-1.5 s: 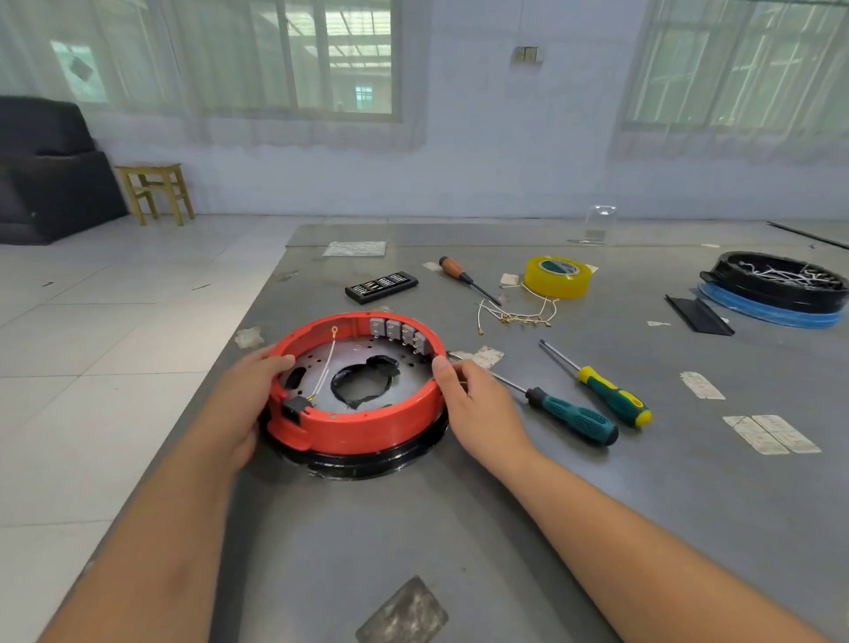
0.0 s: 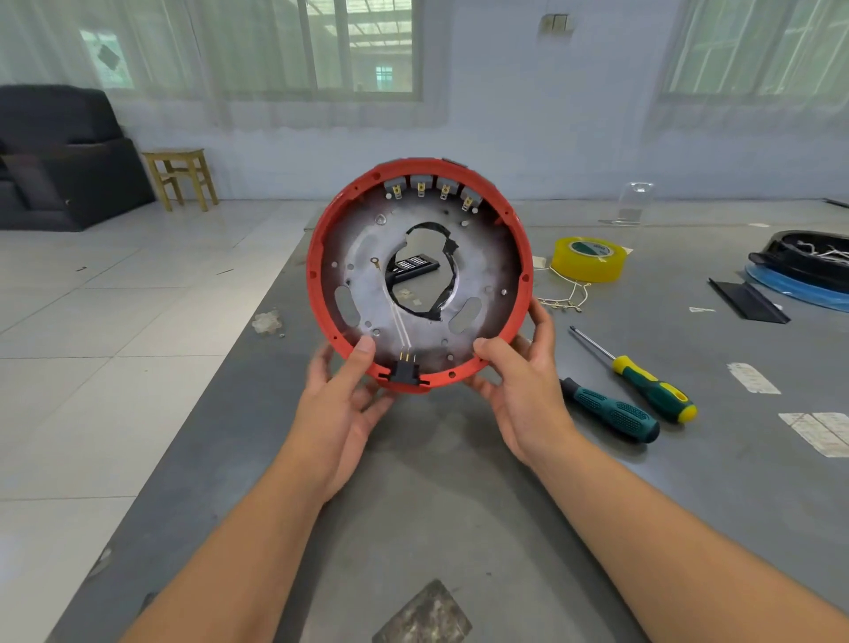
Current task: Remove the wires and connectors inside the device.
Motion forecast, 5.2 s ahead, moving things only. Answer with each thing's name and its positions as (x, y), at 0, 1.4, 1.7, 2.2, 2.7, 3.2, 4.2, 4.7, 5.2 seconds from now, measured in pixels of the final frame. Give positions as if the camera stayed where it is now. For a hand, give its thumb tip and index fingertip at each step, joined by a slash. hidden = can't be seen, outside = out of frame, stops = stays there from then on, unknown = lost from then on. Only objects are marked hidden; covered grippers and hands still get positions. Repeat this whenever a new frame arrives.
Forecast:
round red and black appliance base: (421, 274) (356, 267) (353, 268) (374, 280) (395, 281) (401, 284) (370, 272) (371, 270) (387, 276)
teal and black handled screwdriver: (584, 398) (560, 390) (534, 407) (520, 386) (520, 381) (520, 385) (512, 386) (513, 388) (517, 381)
short white wire with brass terminals: (402, 325) (360, 316) (359, 319) (368, 330) (382, 335) (385, 337) (377, 328) stops
longer white wire with brass ring terminal: (391, 305) (347, 302) (344, 303) (358, 312) (374, 316) (374, 318) (367, 309) (377, 316) (370, 315)
left hand: (374, 343)/(354, 328) (345, 346)/(333, 358) (342, 345)/(333, 355) (348, 351)/(340, 359) (355, 353)/(342, 354) (356, 356)/(347, 359) (358, 354)/(328, 352) (368, 360)/(324, 348) (355, 357)/(343, 349)
right hand: (473, 348)/(508, 292) (540, 378)/(540, 386) (518, 401)/(516, 410) (504, 380)/(491, 377) (511, 379)/(502, 374) (509, 382)/(495, 374) (501, 380)/(488, 375) (501, 382)/(491, 379) (509, 380)/(504, 374)

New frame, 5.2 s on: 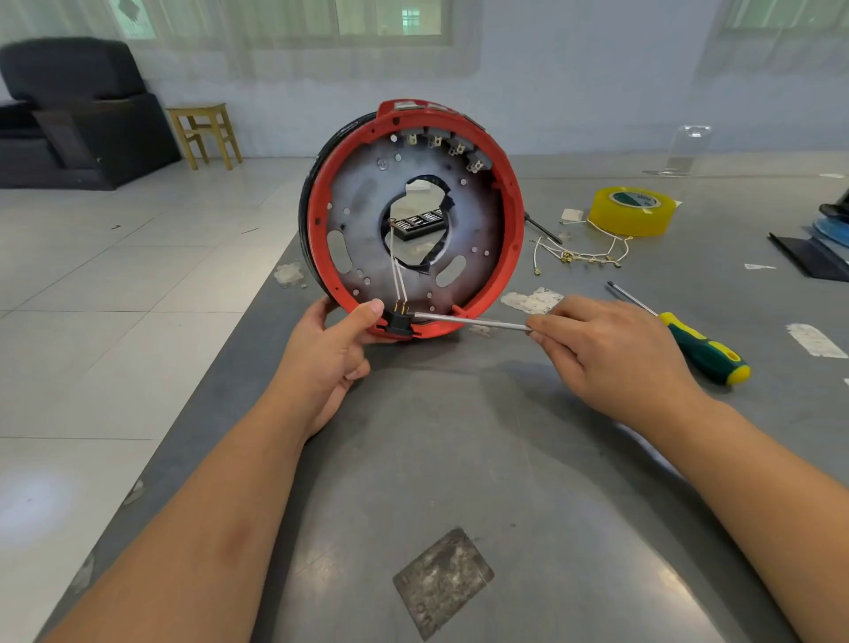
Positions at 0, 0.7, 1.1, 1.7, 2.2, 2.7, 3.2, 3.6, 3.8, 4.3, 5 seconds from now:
round red and black appliance base: (411, 220) (417, 225) (413, 226) (409, 226) (392, 221) (368, 217) (409, 227) (389, 217) (376, 211) (389, 216) (383, 213)
teal and black handled screwdriver: (552, 330) (549, 319) (544, 324) (540, 326) (530, 337) (520, 341) (537, 324) (525, 344) (517, 352) (529, 327) (523, 345)
short white wire with brass terminals: (402, 282) (393, 289) (389, 294) (384, 295) (373, 293) (360, 288) (382, 296) (369, 291) (363, 287) (372, 294) (369, 290)
longer white wire with brass ring terminal: (393, 262) (385, 268) (379, 271) (376, 274) (361, 269) (343, 265) (372, 273) (356, 267) stops
left hand: (377, 306)/(365, 299) (371, 308)/(373, 314) (367, 325)/(378, 314) (363, 330)/(371, 314) (357, 327)/(367, 315) (351, 324)/(360, 318) (359, 330)/(364, 311) (356, 327)/(360, 309) stops
right hand: (540, 332)/(535, 327) (548, 314)/(540, 319) (535, 321)/(529, 323) (530, 321)/(523, 325) (524, 340)/(521, 342) (514, 337)/(508, 344) (534, 321)/(530, 331) (516, 339)/(514, 346) (503, 343)/(498, 350) (523, 323)/(517, 326) (512, 344)/(511, 345)

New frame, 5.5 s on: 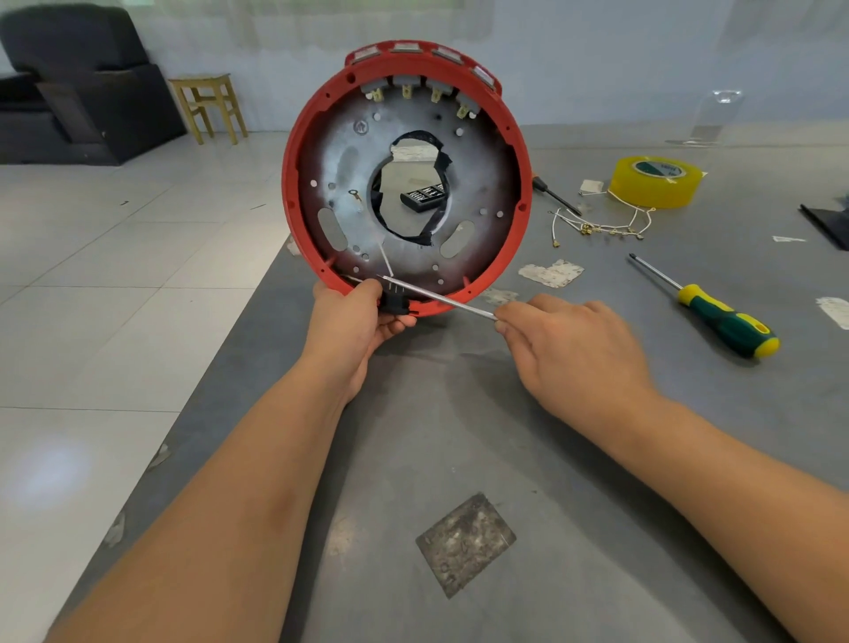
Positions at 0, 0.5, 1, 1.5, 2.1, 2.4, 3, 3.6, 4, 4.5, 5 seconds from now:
round red and black appliance base: (407, 179) (408, 184) (414, 170) (406, 179) (380, 206) (377, 208) (402, 209) (429, 221) (445, 222) (460, 201) (465, 211)
teal and black handled screwdriver: (520, 325) (559, 309) (545, 313) (577, 338) (572, 340) (570, 340) (585, 323) (625, 317) (654, 333) stops
short white wire with brass terminals: (356, 280) (365, 278) (375, 275) hidden hidden hidden (408, 244) hidden hidden hidden hidden
longer white wire with brass ring terminal: (378, 237) (383, 231) (396, 221) (389, 213) (386, 182) (387, 194) (418, 209) (440, 233) (450, 235) (441, 203) (424, 202)
left hand: (376, 293)/(378, 280) (378, 278)/(365, 273) (403, 274)/(363, 260) (378, 257)/(353, 264) (365, 232)/(347, 231) (394, 237)/(378, 210) (398, 278)/(387, 257) (411, 302)/(401, 288) (413, 305)/(408, 287) (396, 285)/(362, 251) (408, 277)/(385, 253)
right hand: (508, 317)/(507, 327) (551, 299)/(545, 309) (540, 303)/(531, 306) (563, 337)/(560, 339) (562, 330)/(551, 333) (562, 330)/(553, 332) (577, 311)/(567, 312) (611, 292)/(625, 300) (536, 237)/(517, 267) (501, 280)/(495, 290) (448, 300)/(446, 309)

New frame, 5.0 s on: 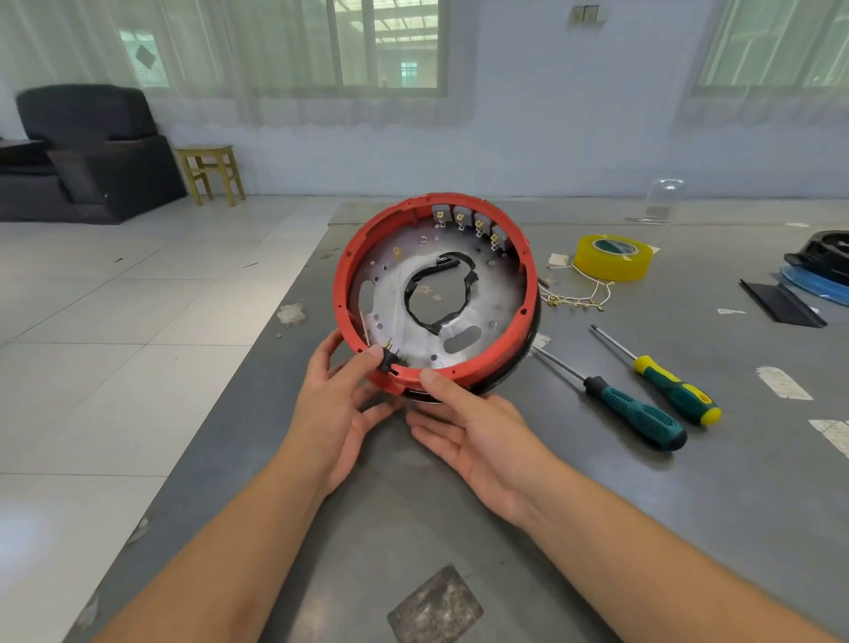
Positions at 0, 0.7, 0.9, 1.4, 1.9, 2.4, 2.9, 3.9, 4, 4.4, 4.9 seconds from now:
round red and black appliance base: (436, 296) (425, 405) (427, 419) (432, 424) (432, 427) (433, 426) (436, 424) stops
short white wire with brass terminals: hidden (370, 347) (380, 355) (382, 361) (386, 368) (401, 332) (536, 296) (492, 300) (493, 302) (494, 306) (495, 292)
longer white wire with brass ring terminal: (397, 298) (399, 350) (406, 359) stops
left hand: (386, 353)/(366, 329) (344, 349)/(354, 347) (348, 371)/(361, 355) (351, 361)/(369, 357) (344, 356)/(363, 357) (347, 356)/(363, 355) (347, 357)/(367, 353) (354, 354)/(377, 351) stops
right hand: (420, 376)/(421, 381) (517, 332)/(502, 373) (519, 353)/(529, 396) (421, 337)/(413, 340) (384, 358)/(386, 362) (408, 324)/(411, 327) (555, 294)/(529, 286) (488, 302)/(488, 291) (486, 299)/(488, 291) (506, 303)/(495, 304) (504, 305)/(500, 302)

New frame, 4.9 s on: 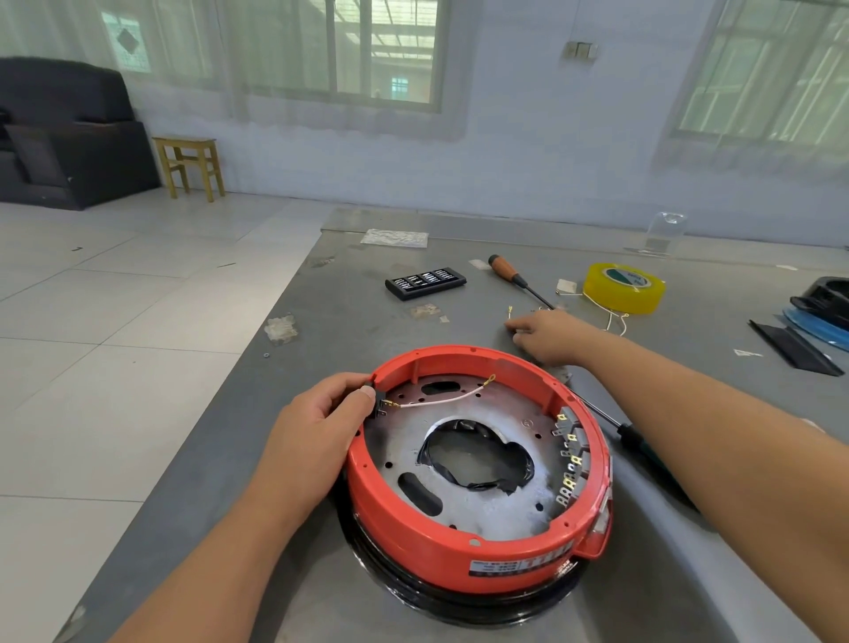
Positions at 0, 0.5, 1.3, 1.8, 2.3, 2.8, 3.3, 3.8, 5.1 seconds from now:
round red and black appliance base: (474, 479) (470, 476) (446, 448) (448, 446) (468, 451) (469, 451) (470, 449) (464, 445) (459, 440)
teal and black handled screwdriver: (641, 448) (641, 448) (628, 429) (598, 391) (566, 395) (548, 406) (563, 394) (542, 412) (506, 466)
left hand: (367, 387)/(394, 378) (360, 392)/(384, 384) (327, 392)/(366, 382) (327, 393)/(368, 378) (392, 365)/(397, 321) (375, 358)/(388, 362) (351, 354)/(375, 346) (343, 372)/(373, 366) (352, 371)/(330, 415)
right hand: (521, 333)/(513, 328) (537, 360)/(542, 381) (592, 423)/(601, 410) (611, 378)/(594, 359) (575, 393)/(544, 389) (539, 418)/(511, 382) (608, 421)/(574, 394) (588, 437)/(548, 403) (575, 539)/(546, 488)

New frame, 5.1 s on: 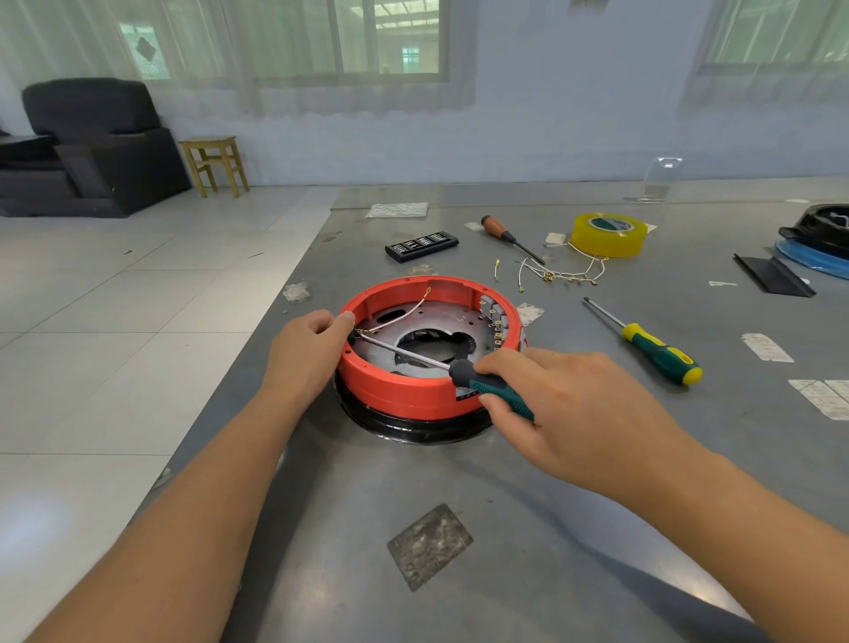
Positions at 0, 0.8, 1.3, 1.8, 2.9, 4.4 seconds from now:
teal and black handled screwdriver: (471, 378) (439, 404) (461, 388) (555, 310) hidden (594, 360)
longer white wire with brass ring terminal: (401, 317) (401, 317) (401, 317) (401, 317) (378, 325) (385, 282)
left hand: (345, 312)/(329, 345) (343, 310)/(337, 347) (342, 311)/(339, 347) (340, 312)/(335, 354) (335, 313)/(337, 355) (363, 309)/(364, 308)
right hand: (485, 396)/(474, 371) (457, 437)/(437, 413) (484, 409)/(464, 389) (568, 345)/(551, 326) (427, 325)/(418, 325) (426, 306)/(421, 305)

